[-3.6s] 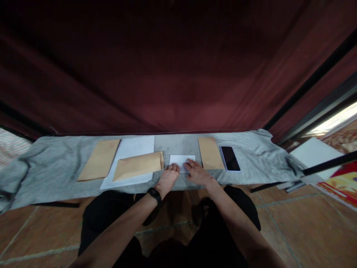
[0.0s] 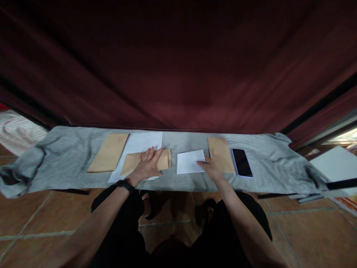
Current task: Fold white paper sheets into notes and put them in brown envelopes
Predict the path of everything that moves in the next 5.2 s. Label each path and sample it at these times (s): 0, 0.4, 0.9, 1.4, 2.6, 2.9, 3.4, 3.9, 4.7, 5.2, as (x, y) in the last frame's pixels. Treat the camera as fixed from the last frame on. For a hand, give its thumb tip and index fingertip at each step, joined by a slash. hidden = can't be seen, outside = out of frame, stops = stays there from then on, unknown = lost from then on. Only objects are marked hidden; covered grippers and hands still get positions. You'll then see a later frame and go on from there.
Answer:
small brown envelope: (146, 162) (147, 161) (150, 162) (151, 162) (167, 162) (169, 163) (171, 161) (176, 156) (184, 151) (183, 154)
left hand: (160, 174)/(160, 150) (158, 173)/(161, 148) (163, 174)/(163, 148) (163, 173)/(163, 147) (178, 175)/(182, 150) (179, 175)/(183, 150) (179, 172)/(186, 150) (182, 168)/(174, 156) (192, 171)/(187, 163) (184, 174)/(177, 163)

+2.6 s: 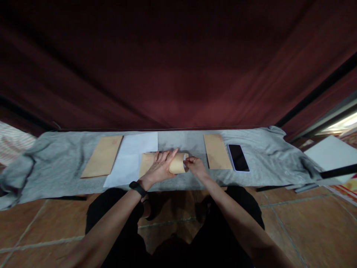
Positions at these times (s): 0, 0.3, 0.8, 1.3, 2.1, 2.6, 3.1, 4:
small brown envelope: (163, 163) (164, 163) (167, 161) (172, 156) (180, 150) (179, 153) (176, 155) (175, 155)
left hand: (175, 175)/(177, 149) (176, 174)/(178, 149) (176, 172)/(181, 149) (178, 168)/(169, 156) (189, 170)/(184, 163) (181, 173)/(173, 162) (175, 175)/(168, 164) (179, 148)/(180, 141)

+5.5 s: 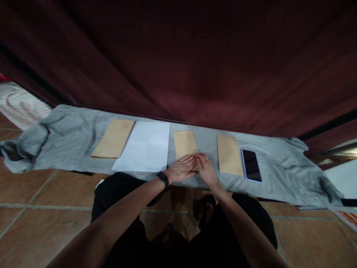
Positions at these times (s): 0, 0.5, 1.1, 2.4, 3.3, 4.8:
left hand: (196, 174)/(199, 162) (196, 184)/(197, 171) (196, 188)/(199, 170) (194, 189)/(200, 173) (194, 187)/(201, 174) (187, 168)/(191, 158)
right hand: (199, 160)/(194, 157) (191, 163)/(188, 159) (179, 154)/(175, 147) (180, 146)/(177, 139) (201, 147)/(200, 152) (194, 172)/(192, 158)

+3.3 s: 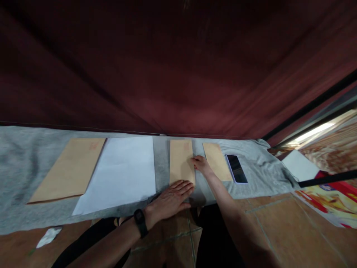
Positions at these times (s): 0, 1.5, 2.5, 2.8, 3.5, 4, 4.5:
small brown envelope: (182, 162) (183, 162) (183, 162) (183, 162) (183, 162) (184, 155) (190, 161)
left hand: (191, 207)/(196, 190) (180, 186)/(182, 174) (177, 180)/(176, 167) (173, 180)/(175, 168) (174, 179)/(173, 166) (183, 170)/(180, 160) (191, 179)/(187, 177)
right hand: (191, 159)/(190, 164) (188, 189)/(184, 173) (180, 194)/(183, 176) (187, 194)/(190, 177) (180, 195)/(181, 179) (189, 178)/(188, 166) (194, 174)/(192, 180)

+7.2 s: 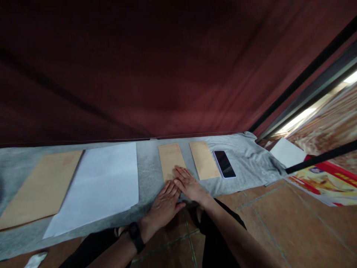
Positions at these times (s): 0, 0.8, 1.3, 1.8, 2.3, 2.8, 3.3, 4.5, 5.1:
left hand: (185, 205)/(183, 187) (182, 204)/(185, 185) (184, 205)/(184, 186) (185, 203)/(186, 185) (184, 205)/(183, 186) (169, 193)/(173, 183) (167, 189)/(172, 183) (173, 191)/(178, 191) (181, 184)/(184, 174)
right hand: (175, 183)/(173, 172) (170, 159)/(175, 149) (171, 175)/(167, 165) (166, 157)/(164, 149) (175, 175)/(174, 163) (192, 180)/(188, 175) (190, 179)/(187, 180) (189, 182)/(190, 182) (191, 183)/(189, 177)

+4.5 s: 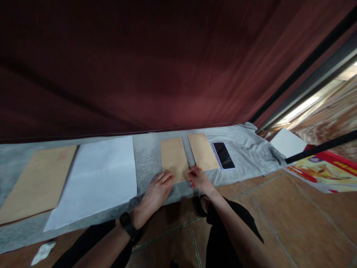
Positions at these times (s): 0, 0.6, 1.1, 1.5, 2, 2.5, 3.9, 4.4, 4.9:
left hand: (171, 184)/(177, 183) (179, 177)/(182, 167) (182, 151)/(183, 144) (182, 162)/(184, 153) (186, 192)/(186, 175) (194, 201)/(188, 181) (171, 201)/(178, 186) (164, 177)/(162, 173) (168, 176)/(167, 177)
right hand: (187, 175)/(189, 174) (190, 175)/(187, 170) (190, 174)/(188, 169) (190, 174)/(187, 170) (189, 172)/(186, 171) (177, 172)/(176, 161) (178, 173)/(178, 160) (172, 185)/(175, 166) (174, 185)/(174, 167)

